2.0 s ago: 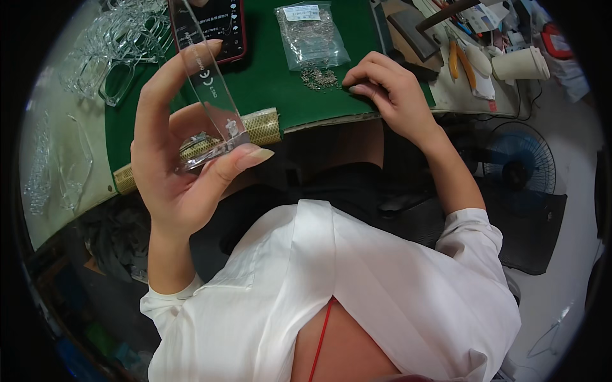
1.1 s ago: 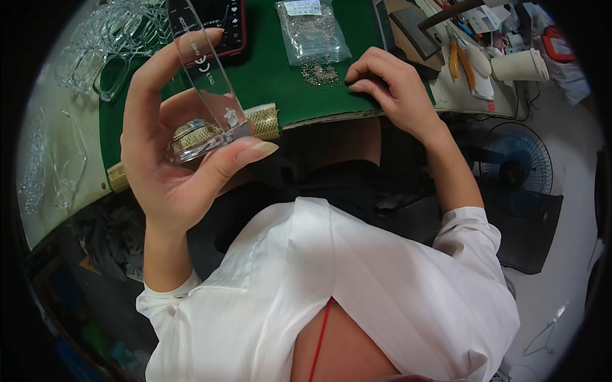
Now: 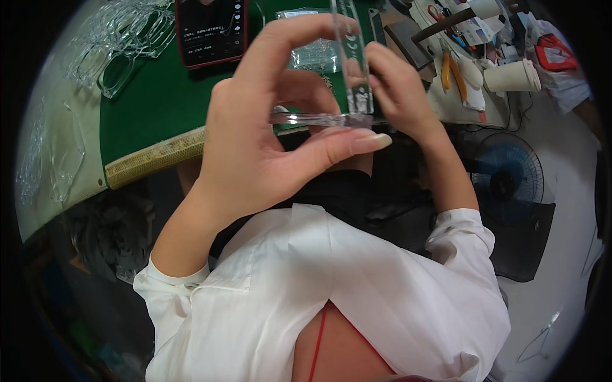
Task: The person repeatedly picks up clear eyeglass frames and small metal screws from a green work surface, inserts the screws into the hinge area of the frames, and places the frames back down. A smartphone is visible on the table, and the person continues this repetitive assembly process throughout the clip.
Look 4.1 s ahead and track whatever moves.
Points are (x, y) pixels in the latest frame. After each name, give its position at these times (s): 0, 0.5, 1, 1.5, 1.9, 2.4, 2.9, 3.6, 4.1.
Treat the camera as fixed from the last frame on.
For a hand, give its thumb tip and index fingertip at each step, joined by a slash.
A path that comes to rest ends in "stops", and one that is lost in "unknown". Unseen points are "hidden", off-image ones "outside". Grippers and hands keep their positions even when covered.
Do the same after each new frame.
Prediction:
clear plastic eyeglass frame: (349, 105) (330, 105) (394, 116) stops
left hand: (359, 144)/(339, 26) (363, 148)/(334, 11) (389, 152)/(379, 53) (391, 151)/(388, 58) (392, 156)/(386, 64) (393, 157)/(384, 62) (394, 160)/(388, 65) (402, 160)/(391, 63) (400, 164)/(391, 62)
right hand: (359, 77)/(365, 74) (339, 90)/(348, 85) (423, 116)/(412, 91) (401, 118)/(411, 102) (401, 121)/(410, 103) (411, 123)/(410, 95) (405, 121)/(411, 96) (407, 108)/(407, 95) (398, 114)/(409, 92)

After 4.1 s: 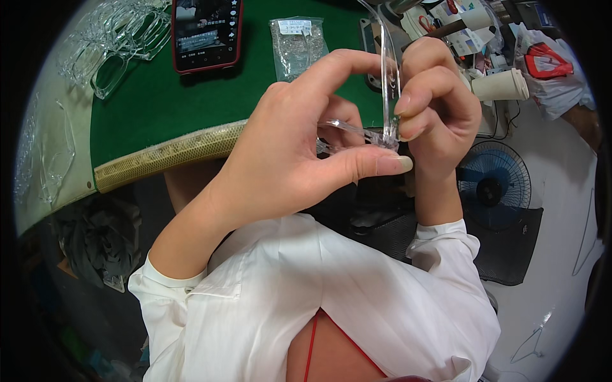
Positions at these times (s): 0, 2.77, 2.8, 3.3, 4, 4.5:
clear plastic eyeglass frame: (385, 127) (117, 192) (121, 190) (168, 131) (187, 129) (235, 132)
left hand: (388, 171)/(382, 71) (59, 162)/(56, 109) (60, 170)/(71, 107) (196, 188)/(173, 42) (191, 160)/(175, 33) (260, 166)/(218, 30)
right hand: (387, 122)/(399, 101) (353, 118)/(350, 95) (356, 111)/(352, 94) (336, 100)/(342, 94) (335, 98)/(342, 96) (343, 98)/(351, 97)

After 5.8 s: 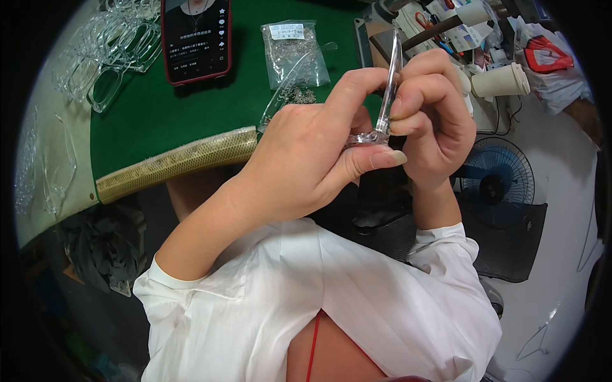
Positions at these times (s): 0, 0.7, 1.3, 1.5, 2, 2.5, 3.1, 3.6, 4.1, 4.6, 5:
clear plastic eyeglass frame: (379, 126) (381, 126) (378, 123) (380, 123) (410, 64) (473, 33) (470, 28) (467, 28) (66, 257) (51, 181) (51, 181)
left hand: (378, 156)/(376, 76) (382, 156)/(377, 73) (398, 158)/(380, 77) (398, 156)/(379, 76) (418, 96)/(400, 33) (443, 56)/(428, 49) (455, 45)/(437, 42) (437, 60)/(432, 51) (62, 267)/(65, 249) (78, 99)/(79, 94) unknown
right hand: (382, 118)/(391, 106) (381, 121)/(392, 107) (384, 121)/(395, 107) (383, 120)/(400, 103) (416, 86)/(399, 66) (483, 33)/(473, 27) unknown

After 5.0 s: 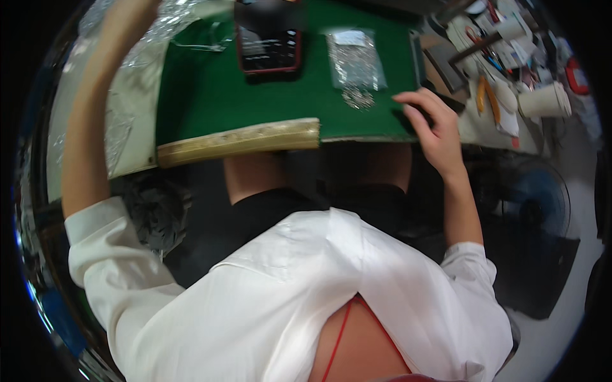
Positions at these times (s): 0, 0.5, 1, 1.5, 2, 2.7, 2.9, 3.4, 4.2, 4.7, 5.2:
clear plastic eyeglass frame: hidden (142, 70) (217, 91) (372, 133) (423, 131) (423, 133) (426, 133) (426, 132) (428, 127) (435, 131) (431, 134)
right hand: (409, 108)/(404, 100) (386, 109)/(389, 102) (378, 106)/(385, 102) (415, 90)/(416, 92) (425, 121)/(434, 112) (422, 125)/(433, 111) (428, 128)/(435, 109) (433, 121)/(437, 107) (443, 124)/(437, 101) (434, 129)/(454, 92) (442, 158)/(437, 115)

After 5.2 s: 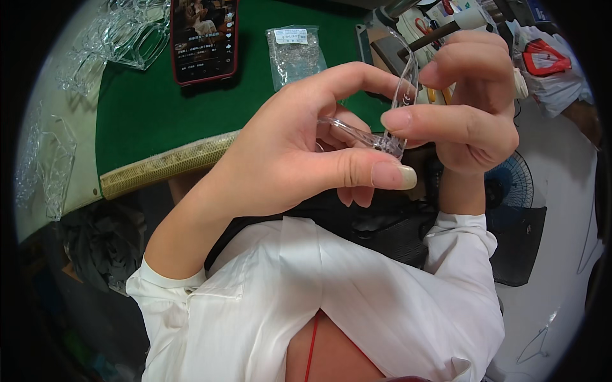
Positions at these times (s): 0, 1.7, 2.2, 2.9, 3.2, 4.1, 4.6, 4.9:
clear plastic eyeglass frame: (387, 134) (455, 30) (460, 30) (405, 44) (103, 187) (165, 144) (174, 152) (208, 152)
left hand: (392, 178)/(395, 96) (440, 49)/(440, 43) (450, 42)/(449, 38) (346, 90)/(419, 23) (78, 152)/(43, 128) (175, 166)/(148, 50) (194, 186)/(158, 51) (229, 187)/(180, 45)
right hand: (401, 159)/(394, 113) (475, 34)/(466, 24) unknown

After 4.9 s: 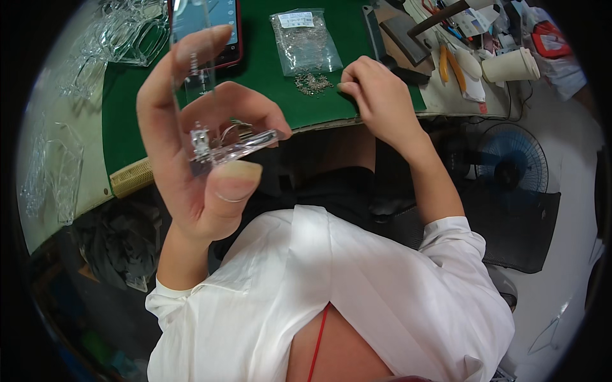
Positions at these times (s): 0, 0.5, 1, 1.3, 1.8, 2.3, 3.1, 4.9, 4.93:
clear plastic eyeglass frame: (215, 141) (238, 127) (252, 129) (265, 126) (272, 122) (272, 123) (267, 127) (389, 110) (389, 110)
left hand: (238, 179)/(178, 33) (265, 164)/(214, 28) (284, 163)/(225, 26) (302, 163)/(241, 17) (308, 155)/(248, 19) (307, 154)/(253, 21) (296, 163)/(238, 23) (403, 140)/(378, 54) (405, 140)/(379, 53)
right hand: (344, 82)/(351, 82) (337, 81)/(347, 79) (338, 85)/(347, 84) (341, 83)/(349, 81) (346, 76)/(350, 75) (355, 80)/(352, 76) (347, 86)/(352, 80) (388, 97)/(400, 78) (389, 97)/(400, 78)

